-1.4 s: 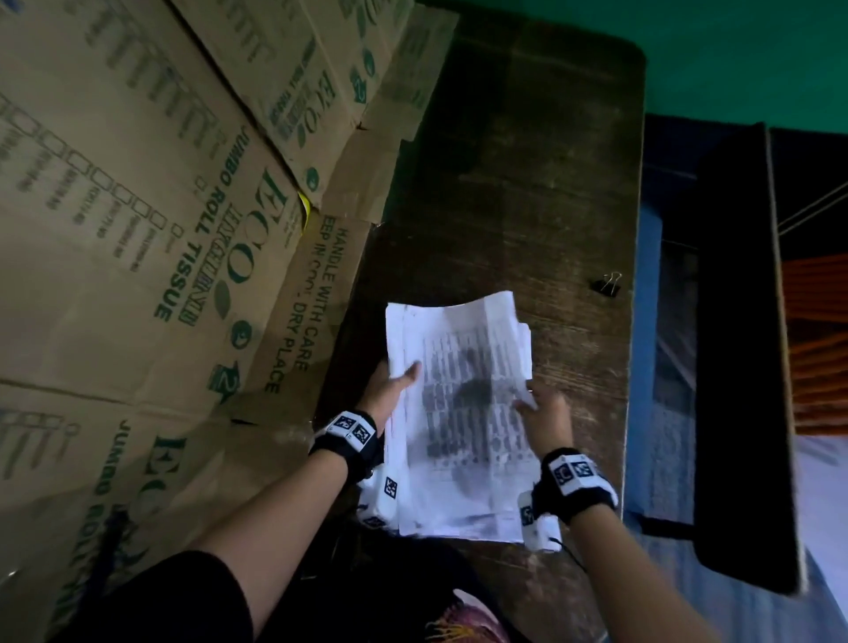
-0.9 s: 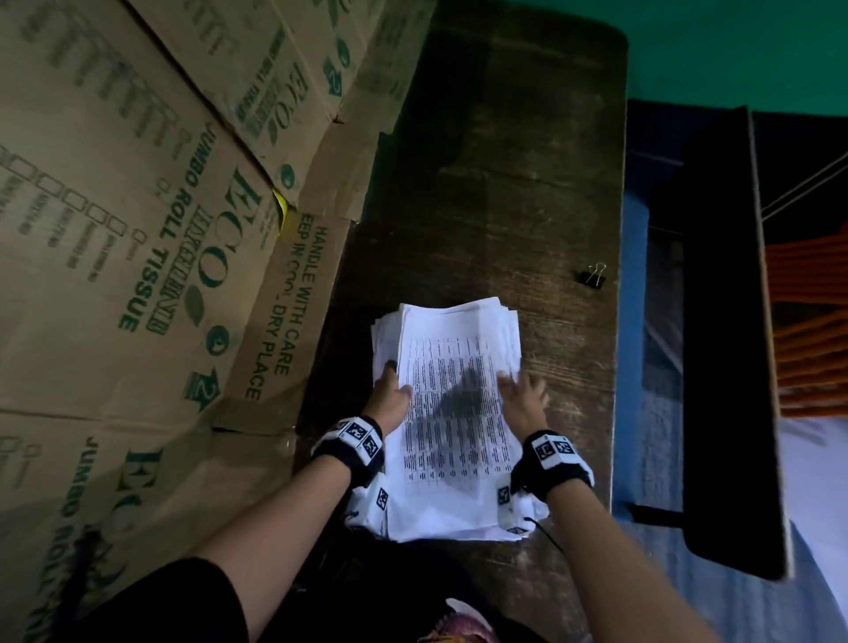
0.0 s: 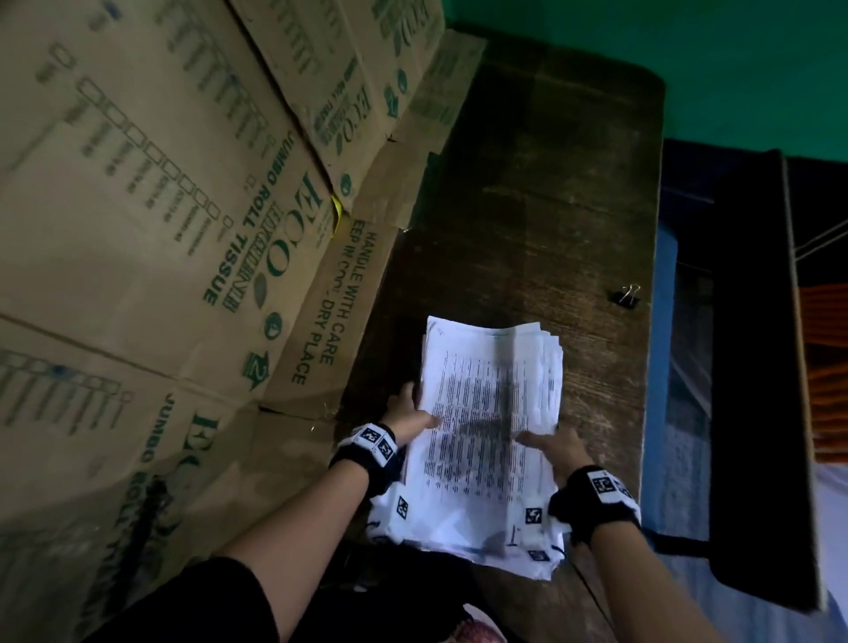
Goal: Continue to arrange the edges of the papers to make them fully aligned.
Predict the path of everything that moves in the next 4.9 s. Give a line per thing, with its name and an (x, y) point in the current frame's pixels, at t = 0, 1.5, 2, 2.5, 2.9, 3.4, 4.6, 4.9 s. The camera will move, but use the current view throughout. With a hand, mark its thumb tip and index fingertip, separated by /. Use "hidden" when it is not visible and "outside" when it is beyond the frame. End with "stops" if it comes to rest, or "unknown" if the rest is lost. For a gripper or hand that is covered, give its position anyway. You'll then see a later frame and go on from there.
stack of printed white papers: (480, 441) (527, 371) (520, 369) (507, 382) (494, 379) (489, 383) (537, 356) (510, 348)
left hand: (443, 421)/(408, 386) (463, 362)/(472, 328) (465, 359)/(454, 340) (478, 351)/(482, 329) (414, 344)/(389, 322) (397, 376)/(388, 361) (515, 364)/(502, 289) (476, 314)/(469, 297)
right hand: (513, 433)/(534, 435) (560, 375)/(580, 351) (554, 385)/(571, 357) (541, 368)/(545, 354) (584, 406)/(589, 380) (567, 416)/(580, 391) (583, 326)/(565, 305) (603, 355)/(608, 339)

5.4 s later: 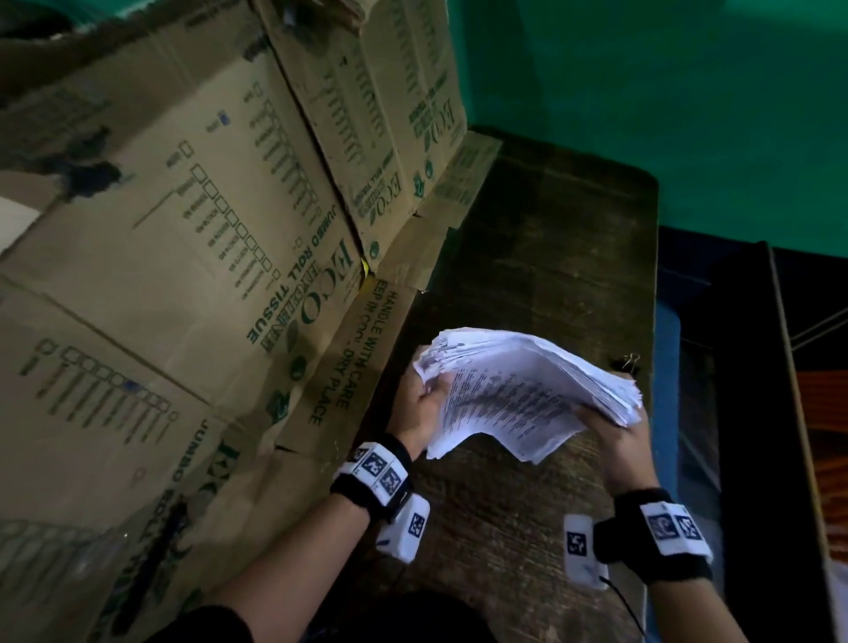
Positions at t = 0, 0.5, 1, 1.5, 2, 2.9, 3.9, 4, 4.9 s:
stack of printed white papers: (519, 390) (505, 437) (487, 498) (475, 499) (479, 495) (478, 496) (489, 491) (489, 484) (404, 371)
left hand: (452, 369)/(438, 352) (431, 369)/(420, 352) (426, 419)/(429, 421) (431, 421)/(435, 421) (432, 425)/(440, 422) (438, 439)/(440, 436) (465, 464)/(467, 455) (455, 459)/(455, 454) (348, 374)/(329, 381)
right hand: (578, 410)/(585, 386) (569, 419)/(576, 383) (543, 475)/(559, 446) (461, 415)/(436, 389) (464, 418)/(447, 397) (478, 436)/(448, 409) (509, 441)/(491, 404) (522, 439)/(505, 405) (473, 379)/(473, 336)

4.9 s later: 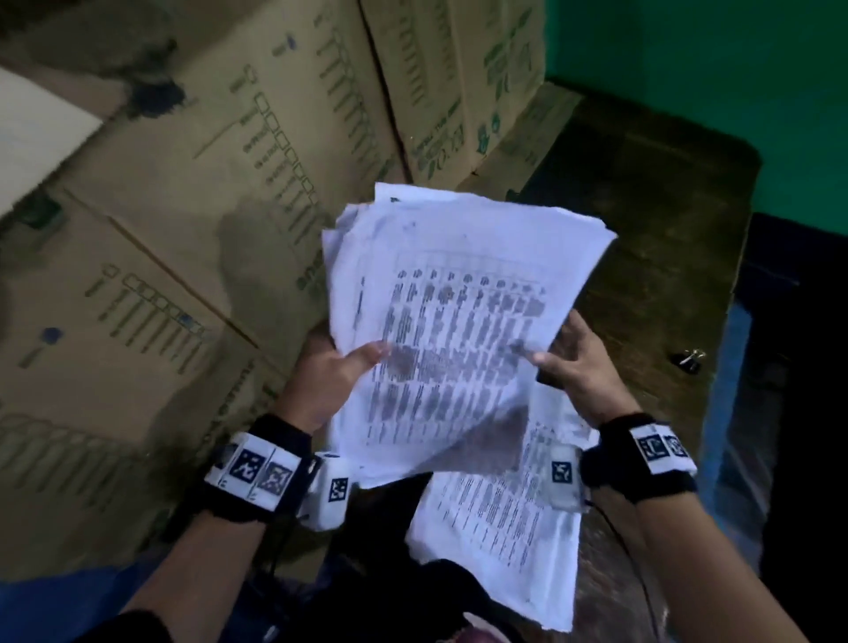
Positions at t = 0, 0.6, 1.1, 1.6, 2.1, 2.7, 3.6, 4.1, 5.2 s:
stack of printed white papers: (453, 338) (569, 423) (584, 400) (568, 408) (569, 419) (569, 421) (568, 422) (580, 398) (593, 367)
left hand: (396, 333)/(376, 338) (518, 388)/(492, 337) (519, 390)/(506, 351) (476, 346)/(475, 325) (500, 336)/(495, 334) (493, 334)/(481, 341) (491, 339)/(469, 341) (504, 372)/(504, 345) (533, 330)/(538, 304)
right hand: (526, 355)/(531, 310) (657, 438)/(656, 411) (635, 433)/(653, 406) (641, 413)/(653, 410) (632, 424)/(646, 410) (634, 429)/(647, 412) (634, 432)/(649, 406) (657, 437)/(654, 417) (660, 374)/(683, 361)

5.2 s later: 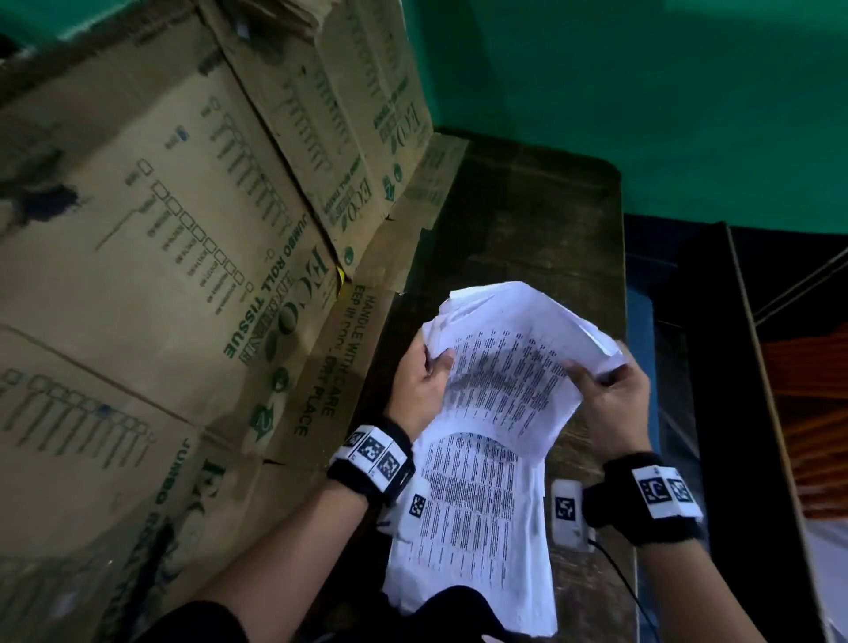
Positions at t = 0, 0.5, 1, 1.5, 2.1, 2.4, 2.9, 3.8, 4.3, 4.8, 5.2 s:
stack of printed white papers: (510, 371) (508, 390) (517, 395) (520, 389) (527, 390) (533, 387) (542, 392) (523, 401) (526, 399) (525, 391) (521, 395)
left hand: (453, 350)/(453, 326) (445, 361)/(443, 344) (431, 374)/(431, 376) (428, 366)/(439, 344) (431, 377)/(416, 341) (452, 385)/(453, 349) (462, 381)/(431, 345) (430, 382)/(441, 375) (458, 389)/(452, 365) (454, 388)/(449, 353) (441, 380)/(439, 364)
right hand: (564, 364)/(577, 349) (581, 378)/(587, 367) (582, 384)/(590, 372) (586, 378)/(592, 368) (593, 390)/(598, 379) (595, 385)/(601, 374) (597, 391)/(600, 387) (575, 394)/(583, 374) (568, 384)/(580, 367) (571, 380)/(583, 365) (577, 381)/(589, 366)

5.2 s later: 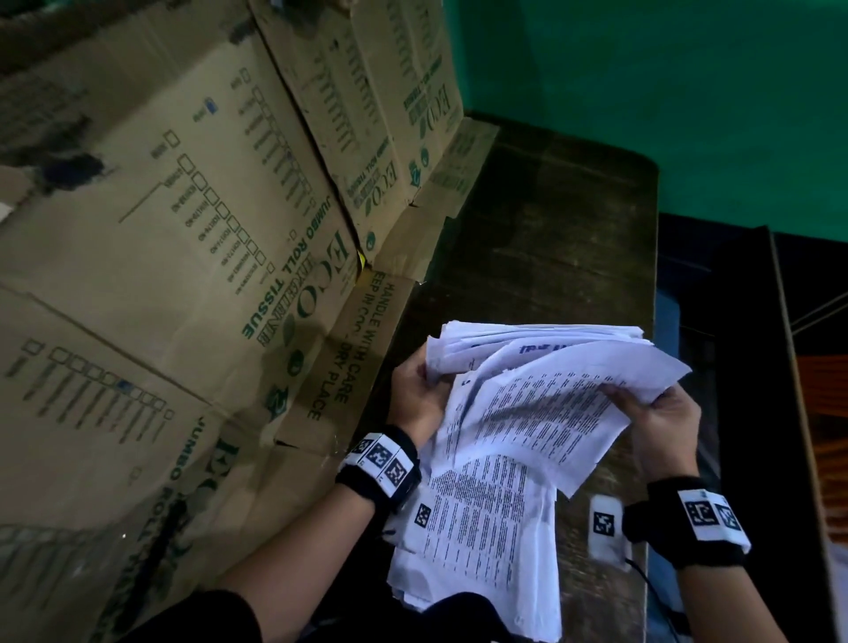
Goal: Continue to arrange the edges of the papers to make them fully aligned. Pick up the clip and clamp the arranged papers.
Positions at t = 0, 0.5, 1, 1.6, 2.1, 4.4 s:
stack of printed white papers: (543, 398) (532, 384) (543, 381) (537, 377) (506, 439) (541, 419)
left hand: (461, 376)/(460, 360) (459, 361)/(451, 339) (478, 410)/(458, 355) (454, 373)/(446, 345) (444, 417)/(438, 385) (472, 380)/(472, 365)
right hand: (603, 388)/(618, 373) (588, 387)/(595, 371) (578, 389)/(587, 375) (580, 397)/(592, 377) (554, 456)/(564, 434) (602, 443)/(604, 400)

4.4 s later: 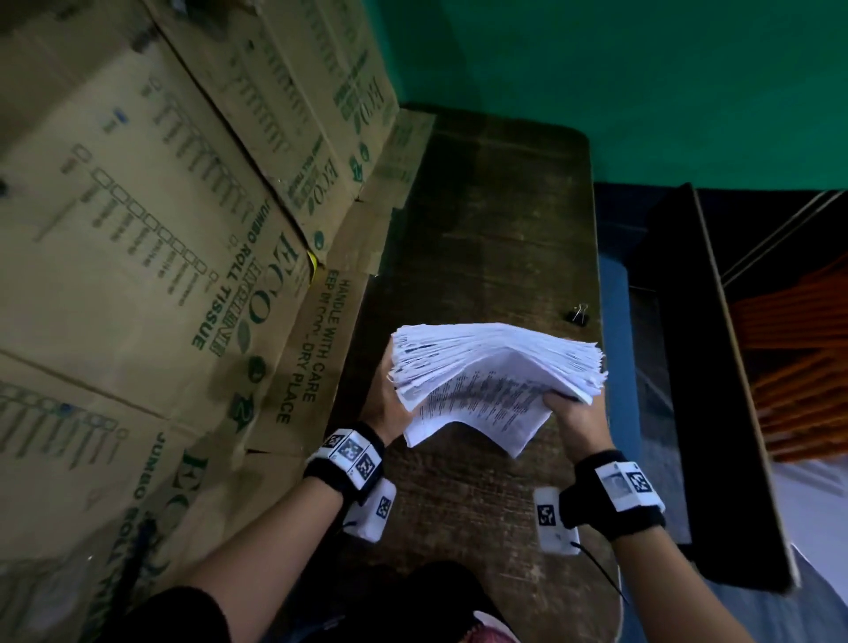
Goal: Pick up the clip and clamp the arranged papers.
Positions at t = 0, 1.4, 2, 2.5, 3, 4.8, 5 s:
stack of printed white papers: (493, 382) (486, 364) (475, 373) (481, 372) (479, 379) (459, 399) (479, 371)
left hand: (424, 354)/(423, 341) (403, 422)/(401, 406) (418, 354)/(412, 328) (434, 364)/(413, 329) (389, 361)/(355, 306) (369, 384)/(359, 374) (379, 370)/(347, 333)
right hand: (551, 394)/(550, 356) (536, 377)/(539, 363) (535, 388)/(531, 354) (529, 385)/(525, 360) (525, 363)/(521, 351) (543, 394)/(542, 377) (546, 344)/(543, 320)

